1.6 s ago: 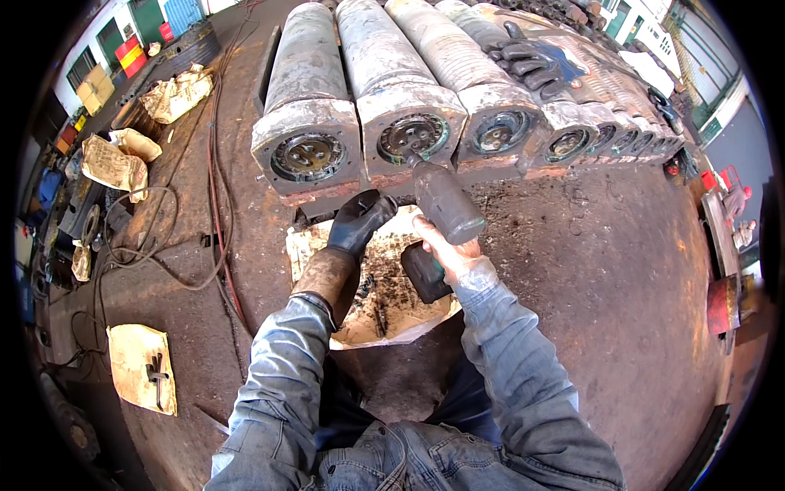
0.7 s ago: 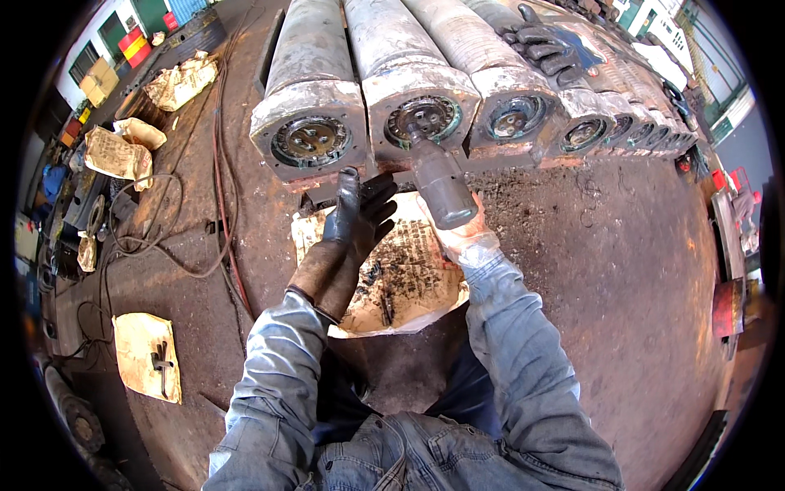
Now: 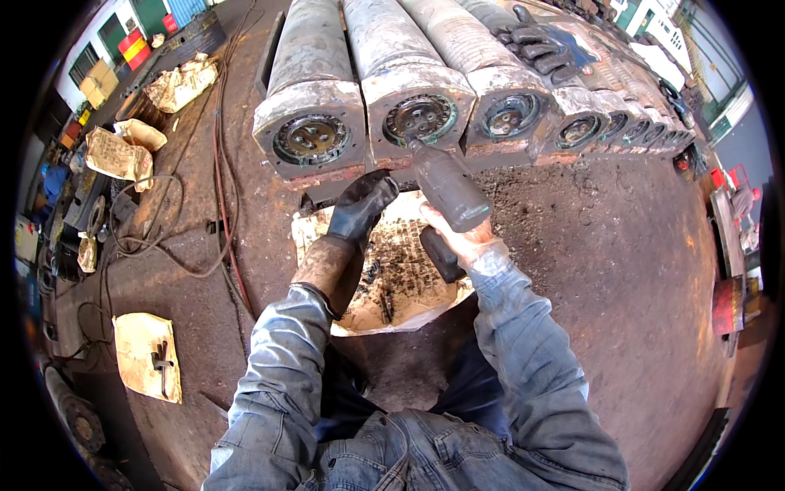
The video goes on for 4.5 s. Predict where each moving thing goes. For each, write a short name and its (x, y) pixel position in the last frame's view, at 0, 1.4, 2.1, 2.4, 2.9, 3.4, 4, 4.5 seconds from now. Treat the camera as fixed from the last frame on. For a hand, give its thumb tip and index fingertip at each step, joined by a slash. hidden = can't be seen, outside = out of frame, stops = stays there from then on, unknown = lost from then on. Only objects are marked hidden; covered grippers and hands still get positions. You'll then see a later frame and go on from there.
teal and black cordless impact wrench: (449, 196) (461, 182) (441, 176) (454, 179) (454, 268) (469, 255) (444, 223) (381, 193)
left hand: (375, 185)/(379, 174) (405, 183)/(404, 178) (387, 178)/(395, 180) (369, 166)/(394, 176) (385, 173)/(417, 180) (401, 187)/(401, 183) (374, 214)/(363, 202) (297, 222)/(304, 212)
right hand: (423, 211)/(430, 190) (436, 184)/(438, 173) (460, 179)/(450, 162) (471, 179)/(454, 169) (420, 270)/(425, 230) (472, 249)/(457, 237) (411, 240)/(416, 219) (351, 206)/(359, 197)

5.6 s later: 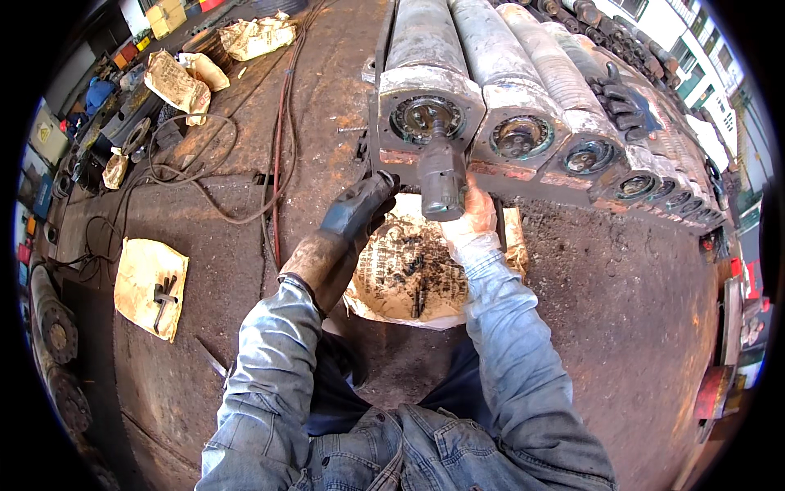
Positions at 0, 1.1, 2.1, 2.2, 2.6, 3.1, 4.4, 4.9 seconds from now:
teal and black cordless impact wrench: (442, 179) hidden (423, 183) (425, 183) (429, 179) (445, 219) (496, 241) (495, 238)
left hand: (382, 178)/(393, 181) (438, 180)/(440, 174) (391, 169)/(398, 170) (387, 169)/(395, 173) (380, 164)/(397, 172) (397, 155)/(422, 163) (419, 116)/(425, 137) (416, 125)/(430, 130)
right hand: (448, 188)/(448, 175) (457, 254)/(465, 226) (435, 184)/(429, 176) (438, 183)/(430, 174) (426, 190)/(438, 178) (464, 219)/(443, 202) (476, 240)/(485, 205) (469, 239)/(483, 207)

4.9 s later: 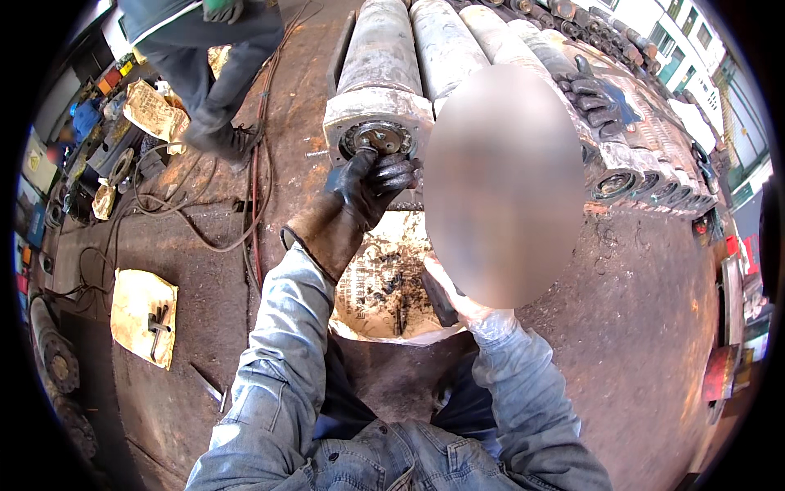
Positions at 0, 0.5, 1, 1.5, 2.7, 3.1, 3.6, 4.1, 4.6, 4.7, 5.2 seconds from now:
teal and black cordless impact wrench: (456, 260) (440, 240) (403, 208) (382, 205) (381, 198) (411, 224) (407, 255) (416, 253) (420, 254) (421, 253) (428, 212)
left hand: (372, 149)/(388, 152) (391, 206)/(385, 216) (357, 204)/(357, 214) (339, 214)/(337, 219) (314, 191)/(323, 194) (333, 188)/(355, 192) (365, 186)/(389, 190) (363, 187)/(390, 191) (353, 184)/(366, 186) (354, 184)/(366, 186) (373, 206)/(372, 193)
right hand: (430, 263)/(442, 230) (411, 251)/(423, 223) (371, 218)/(376, 217) (372, 215)/(386, 192) (389, 200)/(383, 189) (405, 240)/(401, 218) (395, 280)/(394, 256) (389, 277)/(389, 236) (392, 277)/(393, 233) (392, 275)/(394, 232) (394, 223)/(403, 212)

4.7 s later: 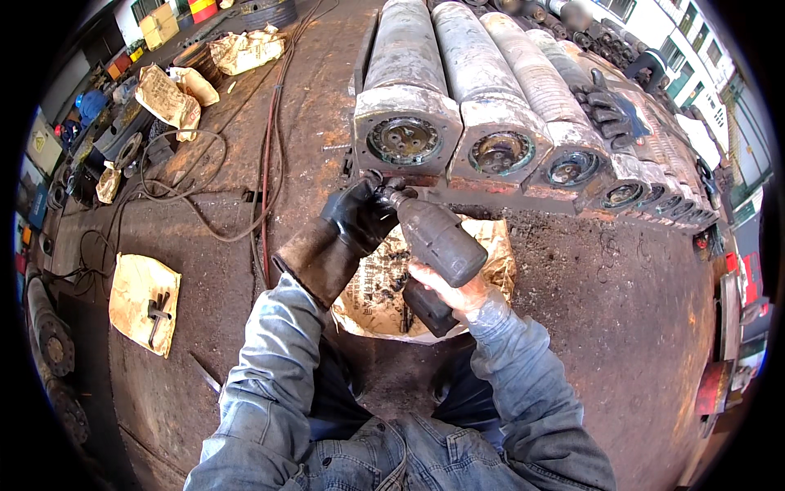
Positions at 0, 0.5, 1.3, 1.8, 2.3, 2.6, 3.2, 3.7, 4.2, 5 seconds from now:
teal and black cordless impact wrench: (438, 249) (446, 209) (414, 190) (409, 189) (435, 257) (458, 276) (526, 269) (559, 258) (552, 257) (495, 292)
left hand: (374, 178)/(386, 181) (391, 201)/(388, 189) (367, 195)/(369, 191) (358, 189)/(370, 188) (398, 182)/(425, 190) (427, 194)/(451, 208) (441, 225)/(445, 216) (455, 206)/(463, 208) (331, 151)/(419, 142) (418, 192)/(451, 192)
right hand: (409, 270)/(413, 228) (413, 218)/(420, 208) (412, 200)/(417, 179) (411, 201)/(416, 186) (465, 250)/(437, 236) (473, 268)/(454, 255) (493, 280)/(501, 262) (526, 267)/(532, 246) (520, 268)/(528, 249) (467, 300)/(472, 261)

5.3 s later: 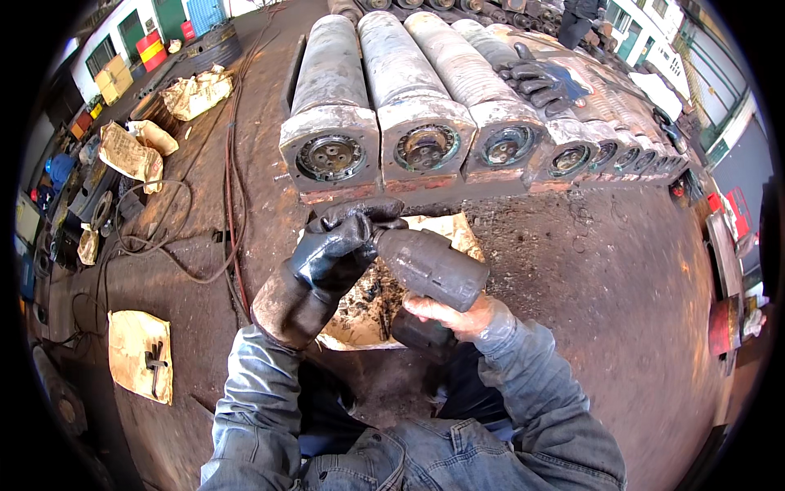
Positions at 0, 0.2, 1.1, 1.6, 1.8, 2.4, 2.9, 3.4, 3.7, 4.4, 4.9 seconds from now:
teal and black cordless impact wrench: (432, 276) (429, 280) (431, 279) (434, 282) (429, 285) (487, 185) (398, 43) (386, 53) (386, 52) (428, 55) (402, 52)
left hand: (363, 233)/(386, 215) (360, 236)/(380, 224) (370, 249)/(387, 233) (347, 280)/(342, 257) (347, 285)/(338, 265) (330, 217)/(348, 218) (345, 227)/(351, 214) (348, 241)/(357, 221) (348, 235)/(356, 224) (333, 207)/(342, 177) (336, 229)/(346, 225)
right hand: (406, 308)/(400, 261) (405, 315)/(396, 267) (407, 311)/(397, 268) (411, 315)/(399, 284) (407, 315)/(395, 282) (439, 206)/(425, 152) (363, 42)/(361, 30) (342, 44)/(343, 32) (344, 47)/(344, 38) (343, 29)/(355, 5) (448, 286)/(450, 273)

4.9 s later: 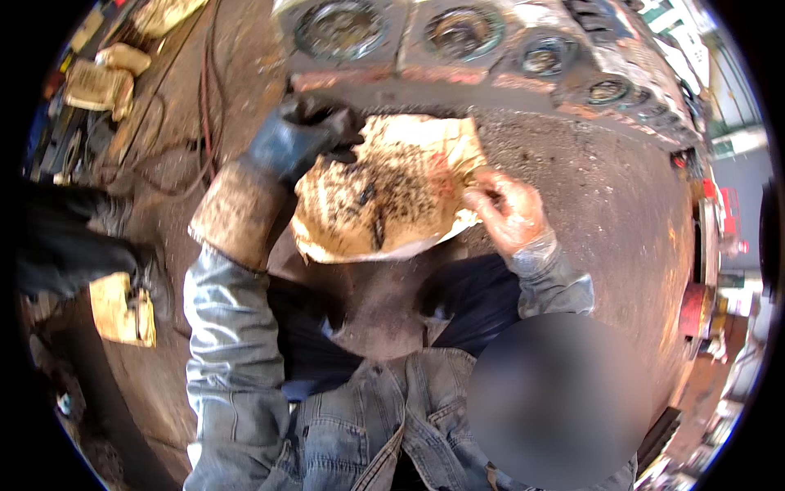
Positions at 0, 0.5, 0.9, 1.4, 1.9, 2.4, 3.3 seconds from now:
left hand: (340, 117)/(352, 113) (327, 134)/(334, 136) (341, 145)/(343, 146) (392, 158)/(394, 156) (397, 168)/(404, 166) (652, 82)/(638, 98) (735, 363)/(730, 364)
right hand: (473, 196)/(474, 181) (642, 62)/(648, 54) (662, 22)/(661, 23) (516, 222)/(515, 196) (495, 236)/(500, 224) (626, 359)/(613, 366) outside

